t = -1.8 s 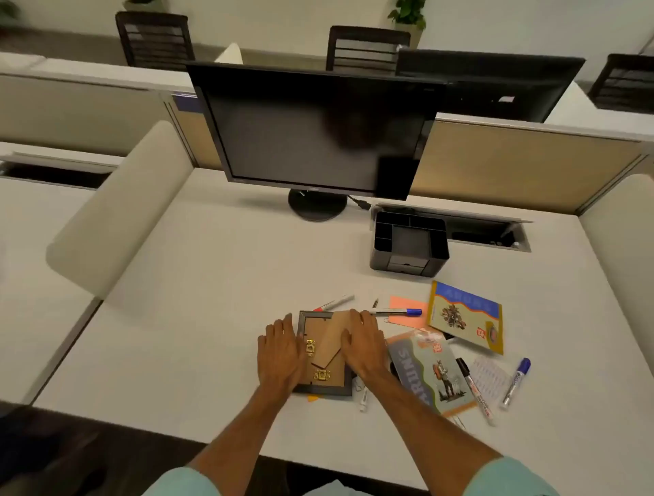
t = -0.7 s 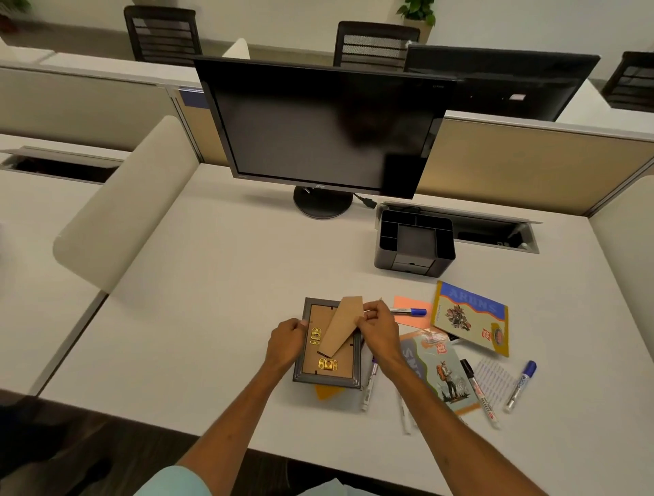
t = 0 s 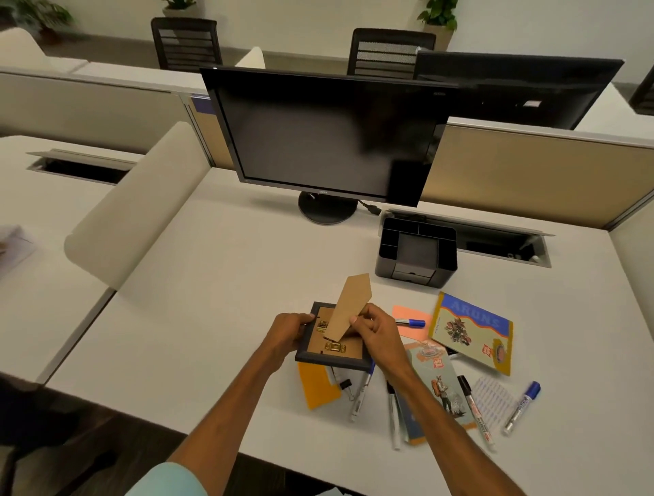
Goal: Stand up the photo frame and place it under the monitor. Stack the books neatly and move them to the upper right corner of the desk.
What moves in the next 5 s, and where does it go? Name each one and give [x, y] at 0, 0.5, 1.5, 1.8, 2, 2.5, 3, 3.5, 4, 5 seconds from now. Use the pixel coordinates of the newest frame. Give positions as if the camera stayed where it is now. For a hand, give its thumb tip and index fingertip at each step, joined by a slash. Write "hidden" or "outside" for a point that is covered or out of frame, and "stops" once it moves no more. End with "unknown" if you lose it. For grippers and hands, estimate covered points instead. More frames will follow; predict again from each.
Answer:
dark photo frame: [336, 336] [335, 296] [324, 237] stops
grey notebook with hiker cover: [437, 389] [437, 389] [437, 389] [437, 389] [437, 389] [437, 389] [437, 389] [416, 389] [415, 388] [400, 367]
left hand: [311, 317]/[314, 321] [297, 263]/[324, 263] [297, 212]/[315, 218] [299, 207]/[317, 212] [299, 206]/[318, 212] [279, 224]/[287, 231] [348, 324]/[349, 322] [393, 364]/[389, 368] [389, 362]/[389, 361] [383, 329]/[388, 338]
right hand: [352, 316]/[351, 312] [353, 279]/[345, 288] [354, 227]/[339, 227] [355, 225]/[340, 224] [354, 225]/[339, 225] [348, 256]/[352, 258] [395, 342]/[385, 344] [454, 381]/[459, 372] [452, 378]/[459, 372] [496, 352]/[500, 354]

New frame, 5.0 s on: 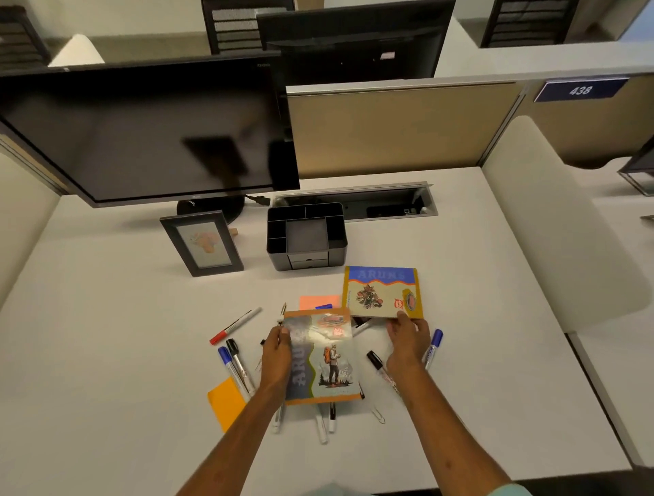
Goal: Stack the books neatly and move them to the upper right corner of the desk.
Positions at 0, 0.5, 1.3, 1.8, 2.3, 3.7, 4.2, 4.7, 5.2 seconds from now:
grey notebook with hiker cover: [321, 356] [324, 351] [314, 373] [345, 376] hidden hidden hidden hidden hidden
yellow and blue notebook with flower cover: [382, 292] [407, 276] [351, 339] [346, 329] [388, 264] [405, 256] [399, 253] [396, 250] [396, 248]
left hand: [286, 329]/[295, 336] [291, 324]/[303, 333] [327, 320]/[327, 320] [322, 305]/[328, 306] [362, 264]/[360, 254] [375, 251]/[376, 250] [370, 255]/[373, 262] [381, 255]/[375, 257] [385, 270]/[374, 263]
right hand: [397, 315]/[402, 315] [440, 286]/[443, 283] [379, 308]/[380, 307] [376, 323]/[375, 319] [425, 266]/[422, 259] [437, 268]/[436, 264] [426, 251]/[428, 251] [424, 251]/[424, 249] [439, 262]/[437, 256]

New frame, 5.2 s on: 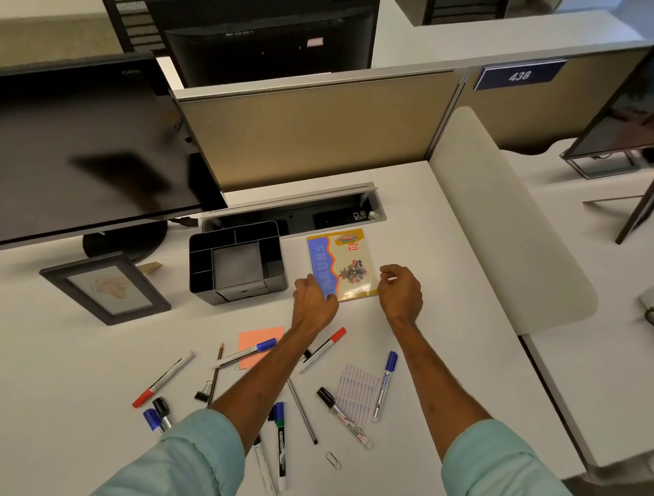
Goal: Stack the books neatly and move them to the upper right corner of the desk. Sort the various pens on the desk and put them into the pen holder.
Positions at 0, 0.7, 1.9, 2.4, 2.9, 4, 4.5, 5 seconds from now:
blue-capped marker: [384, 386] [389, 379] [288, 318] [240, 223] [232, 224] [234, 230] stops
blue-capped marker: [246, 353] [246, 353] [246, 353] [246, 353] [246, 353] [251, 353] [245, 309] [224, 221]
left hand: [331, 293]/[319, 285] [392, 380]/[371, 368] [284, 345]/[279, 334] [254, 341]/[254, 323] [247, 335]/[247, 316] [244, 357]/[244, 340] [247, 325]/[243, 314] [232, 336]/[222, 304]
right hand: [388, 278]/[386, 270] [423, 362]/[417, 355] [291, 305]/[297, 299] [249, 216]/[252, 209] [234, 223]/[239, 215] [313, 328]/[311, 309] [246, 309]/[251, 298] [227, 211]/[234, 206]

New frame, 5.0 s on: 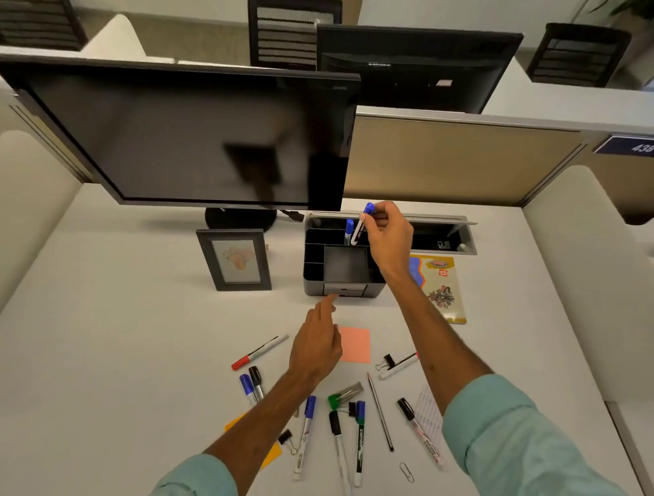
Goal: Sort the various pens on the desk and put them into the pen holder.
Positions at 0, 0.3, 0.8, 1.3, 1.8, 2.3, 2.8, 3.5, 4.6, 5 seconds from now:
red-capped marker: [400, 366] [400, 366] [400, 366] [400, 366] [400, 366] [415, 359] [422, 338] [365, 221] [357, 230] [357, 230]
left hand: [335, 327]/[333, 296] [332, 333]/[328, 304] [330, 336]/[327, 308] [326, 337]/[325, 312] [366, 368]/[372, 350] [413, 366]/[411, 350] [416, 351]/[415, 341] [354, 335]/[361, 319] [382, 380]/[396, 366] [401, 402]/[410, 393]
right hand: [367, 215]/[372, 213] [359, 213]/[366, 212] [350, 233]/[356, 229] [357, 242]/[359, 237] [412, 305]/[406, 301] [462, 382]/[454, 376] [425, 337]/[427, 331] [371, 215]/[372, 210] [423, 302]/[415, 295] [452, 380]/[438, 371]

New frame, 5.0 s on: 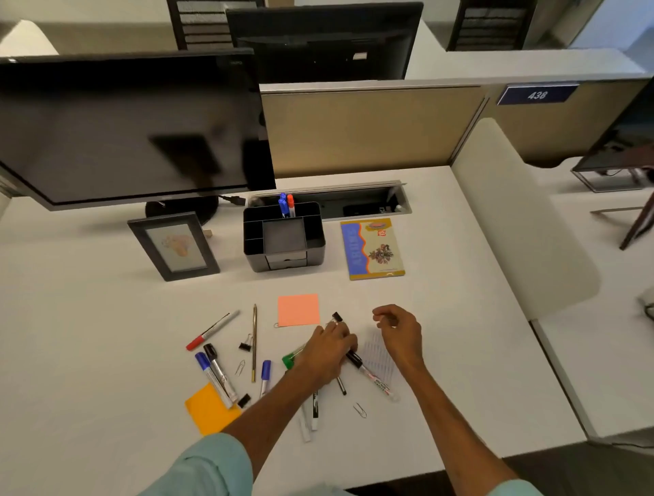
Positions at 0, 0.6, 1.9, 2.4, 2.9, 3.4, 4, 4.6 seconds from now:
black-capped marker with printed barrel: [371, 375] [343, 334] [290, 205] [288, 211] stops
blue-capped marker with green and black label: [315, 406] [315, 406] [315, 406] [315, 406] [315, 406] [315, 384] [301, 332] [302, 185]
left hand: [347, 350]/[355, 341] [333, 309]/[330, 312] [276, 302]/[278, 287] [273, 318]/[278, 304] [313, 373]/[303, 376] [322, 378]/[310, 381] [306, 321]/[296, 313] [272, 295]/[271, 278]
right hand: [388, 322]/[376, 315] [332, 322]/[334, 315] [288, 203]/[296, 198] [308, 224]/[309, 218] [343, 290]/[336, 285] [350, 317]/[341, 314] [302, 312]/[301, 304] [304, 174]/[311, 172]

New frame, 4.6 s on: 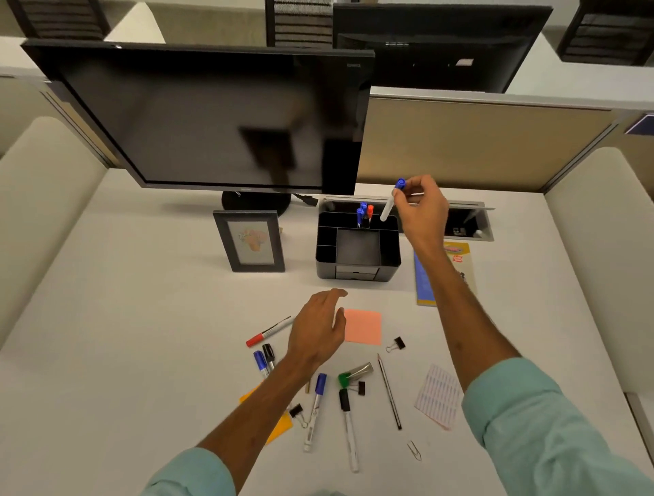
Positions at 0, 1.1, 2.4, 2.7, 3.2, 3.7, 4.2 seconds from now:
blue-capped marker with green and black label: [392, 200] [375, 213] stops
black-capped white marker: [349, 430] [349, 430] [348, 400] [350, 359] [388, 236] [375, 212] [371, 217]
left hand: [341, 310]/[342, 291] [323, 326]/[328, 309] [355, 395]/[346, 382] [357, 362]/[352, 352] [345, 311]/[348, 289] [336, 310]/[340, 294] [326, 315]/[331, 299]
right hand: [398, 190]/[406, 189] [391, 234]/[390, 227] [372, 373]/[368, 372] [357, 350]/[355, 341] [400, 229]/[404, 224] [381, 207]/[385, 206] [381, 220]/[385, 214]

